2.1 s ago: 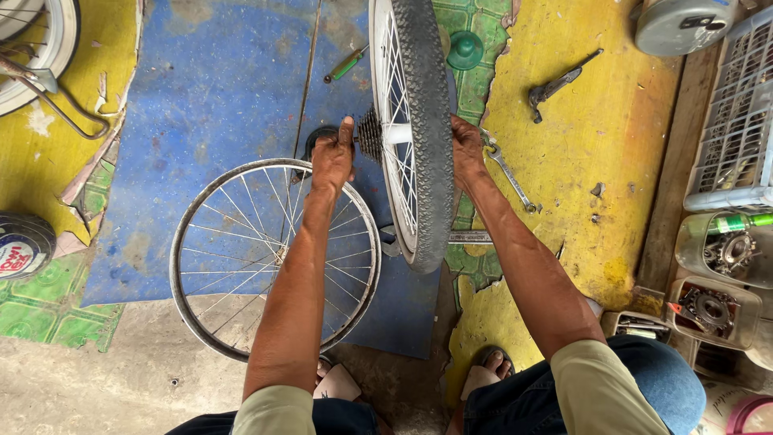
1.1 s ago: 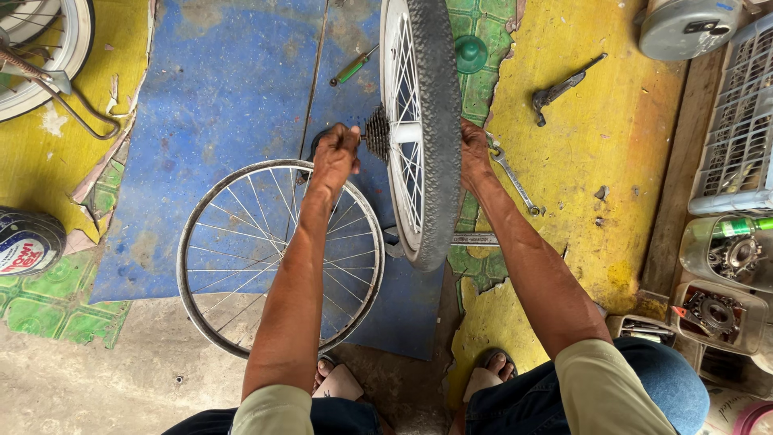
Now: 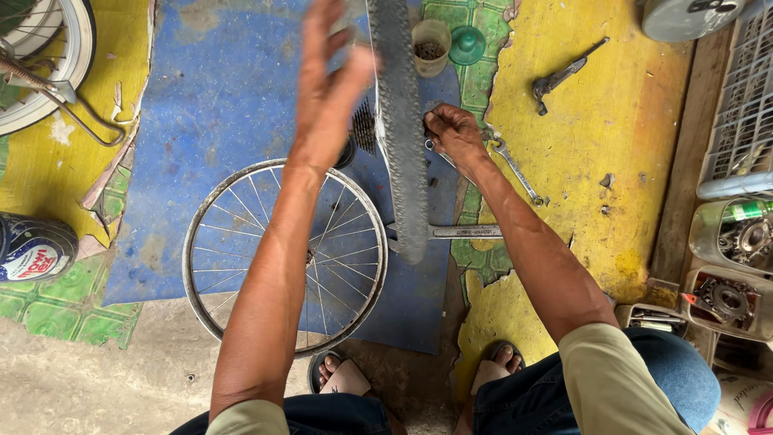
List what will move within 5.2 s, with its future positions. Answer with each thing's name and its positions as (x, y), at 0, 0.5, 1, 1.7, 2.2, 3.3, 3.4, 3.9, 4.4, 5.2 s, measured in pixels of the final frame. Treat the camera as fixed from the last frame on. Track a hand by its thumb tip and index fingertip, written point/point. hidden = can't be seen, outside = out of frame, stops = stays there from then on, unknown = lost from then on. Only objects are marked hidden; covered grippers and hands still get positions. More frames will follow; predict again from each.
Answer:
white bicycle wheel with grey tire: (396, 127) (387, 117) (376, 110) (379, 104) (393, 107) (379, 116) (386, 115) (411, 116) (433, 115) (397, 125)
left hand: (366, 66)/outside (400, 67)/(399, 12) (362, 70)/(372, 36) (351, 77)/(360, 61) (389, 80)/(397, 69) (391, 71)/(391, 36) (392, 68)/(384, 25) (352, 100)/(355, 99) (367, 119)/(371, 117) (352, 125)/(357, 127)
right hand: (423, 113)/(425, 125) (451, 122)/(450, 133) (445, 152)/(445, 149) (418, 131)/(418, 123) (417, 131)/(417, 120) (413, 127)/(408, 117) (422, 123)/(416, 115) (438, 120)/(439, 122) (462, 124)/(460, 120) (430, 124)/(428, 119)

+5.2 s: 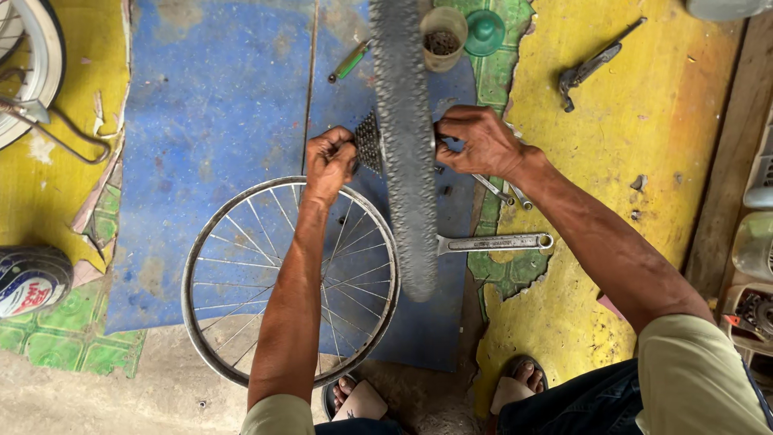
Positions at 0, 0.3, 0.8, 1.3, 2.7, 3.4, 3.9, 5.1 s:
white bicycle wheel with grey tire: (405, 143) (391, 145) (367, 137) (362, 134) (364, 133) (382, 134) (390, 127) (414, 119)
long offset ring spanner: (486, 182) (486, 182) (486, 182) (486, 182) (486, 182) (486, 182) (486, 182) (523, 129)
silver combination wrench: (518, 193) (518, 193) (518, 193) (509, 169) (458, 169) (504, 175) (541, 215) (621, 301)
left hand: (353, 141)/(359, 144) (349, 145)/(354, 149) (325, 144)/(334, 150) (334, 137)/(342, 141) (326, 138)/(339, 146) (344, 142)/(344, 152) (351, 139)/(351, 150) (361, 139)/(367, 147)
right hand: (441, 142)/(439, 137) (441, 147)/(437, 140) (498, 184)/(517, 162) (494, 172)/(492, 160) (425, 152)/(418, 165) (473, 168)/(476, 170) (539, 201)/(560, 184) (517, 141)/(519, 133)

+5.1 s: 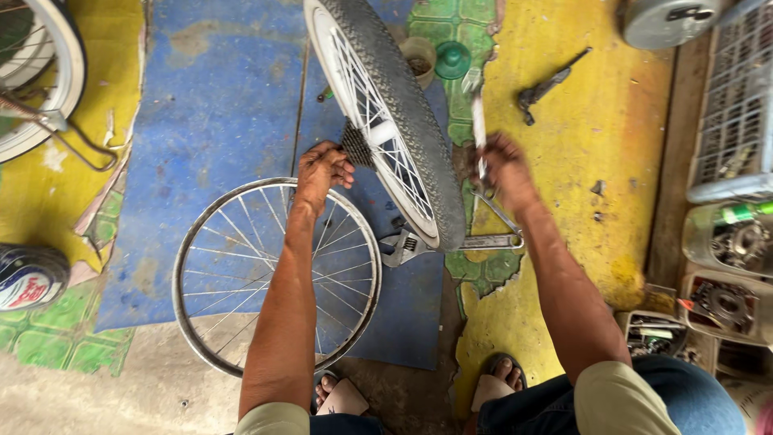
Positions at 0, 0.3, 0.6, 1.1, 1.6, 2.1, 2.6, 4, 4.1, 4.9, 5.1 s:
white bicycle wheel with grey tire: (389, 130) (401, 115) (415, 110) (419, 113) (409, 117) (409, 115) (415, 116) (419, 116) (422, 116) (413, 131) (396, 134)
long offset ring spanner: (479, 135) (520, 113) (438, 166) (409, 184) (507, 126) (497, 132) (501, 133) (380, 204) (381, 204) (369, 219) (370, 234)
left hand: (343, 147)/(348, 154) (355, 142)/(360, 149) (368, 139)/(372, 146) (371, 139)/(375, 146) (367, 146)/(370, 152) (325, 113)/(356, 110) (349, 124)/(364, 117) (362, 140)/(368, 136) (364, 142)/(370, 136) (358, 122)/(378, 133) (344, 122)/(367, 137)
right hand: (479, 149)/(480, 142) (510, 150)/(507, 137) (453, 182)/(460, 181) (419, 200)/(420, 192) (507, 130)/(512, 114) (494, 140)/(502, 112) (494, 144)/(509, 114) (397, 213)/(396, 205) (399, 214)/(395, 204) (378, 242)/(379, 215) (486, 242)/(471, 245)

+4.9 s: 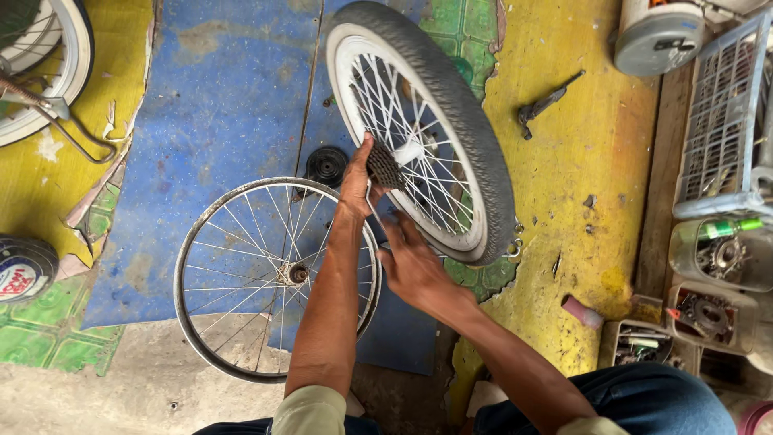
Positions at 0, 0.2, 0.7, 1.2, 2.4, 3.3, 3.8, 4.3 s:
white bicycle wheel with grey tire: (418, 141) (401, 143) (359, 173) (344, 183) (353, 188) (358, 189) (364, 195) (390, 183)
long offset ring spanner: (379, 222) (377, 238) (351, 243) hidden hidden hidden hidden (360, 243)
silver combination wrench: hidden hidden (482, 209) (428, 197) (422, 192) (413, 175) (419, 192) (467, 183)
left hand: (367, 130)/(383, 142) (353, 129)/(372, 145) (343, 156)/(350, 157) (333, 161)/(343, 165) (337, 156)/(352, 163) (345, 157)/(361, 166) (347, 159)/(364, 170) (362, 153)/(377, 167)
right hand: (383, 246)/(385, 220) (494, 247)/(478, 250) (487, 222)/(491, 203) (430, 196)/(426, 193) (410, 193)/(405, 183) (419, 180)/(404, 167) (419, 201)/(410, 190) (459, 183)/(457, 171)

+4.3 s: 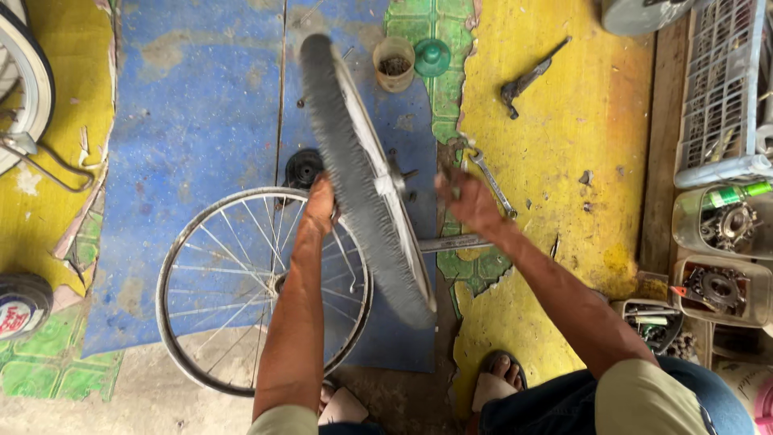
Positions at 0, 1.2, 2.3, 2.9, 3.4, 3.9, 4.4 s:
white bicycle wheel with grey tire: (372, 184) (435, 148) (394, 141) (383, 143) (387, 146) (427, 150) (425, 150)
long offset ring spanner: (343, 251) (366, 232) (381, 216) stops
silver combination wrench: (452, 175) hidden (481, 229) stops
left hand: (339, 156)/(358, 168) (350, 148)/(349, 158) (347, 139)/(348, 141) (344, 146)/(348, 148) (341, 143)/(348, 162) (372, 165)/(373, 155) (371, 169)/(372, 159)
right hand: (442, 177)/(442, 163) (464, 76)/(452, 54) (433, 89)/(429, 92) (420, 142)/(421, 143) (424, 147)/(424, 149) (437, 149)/(442, 147) (438, 163)/(446, 118)

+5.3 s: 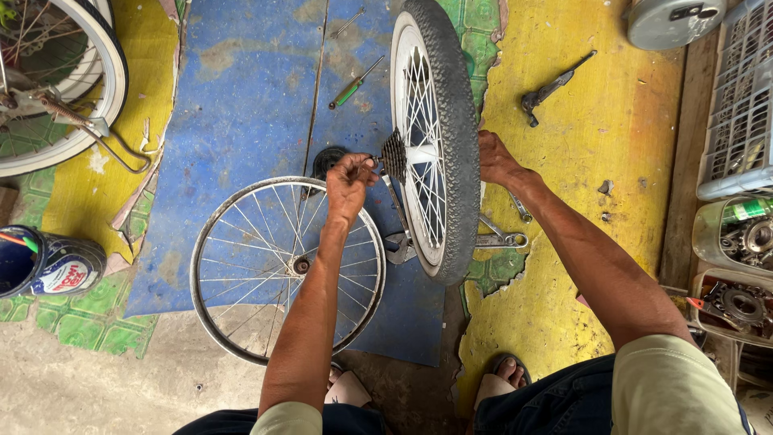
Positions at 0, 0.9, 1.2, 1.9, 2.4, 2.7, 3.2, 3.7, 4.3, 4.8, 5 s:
white bicycle wheel with grey tire: (432, 150) (440, 150) (433, 150) (392, 153) (420, 155) (444, 151) (446, 153) (449, 152) (432, 157) (417, 168) (415, 168)
bare metal spoked wheel rim: (287, 271) (286, 271) (265, 279) stops
left hand: (374, 155)/(377, 151) (336, 216)/(333, 214) (298, 218)/(295, 219) (335, 188)/(334, 173) (347, 230)/(343, 223) (332, 229)/(325, 222) (347, 234)/(337, 232) (374, 206)/(370, 201) (364, 165)/(366, 163) (356, 182)/(358, 182) (356, 187)/(358, 187)
right hand: (444, 156)/(448, 152) (455, 157)/(460, 143) (449, 154)/(452, 155) (429, 154)/(425, 150) (450, 156)/(445, 155) (460, 161)/(461, 148) (461, 151)/(463, 146) (463, 158)/(465, 153) (451, 159)/(457, 160) (438, 162)/(453, 158) (436, 161)/(450, 160)

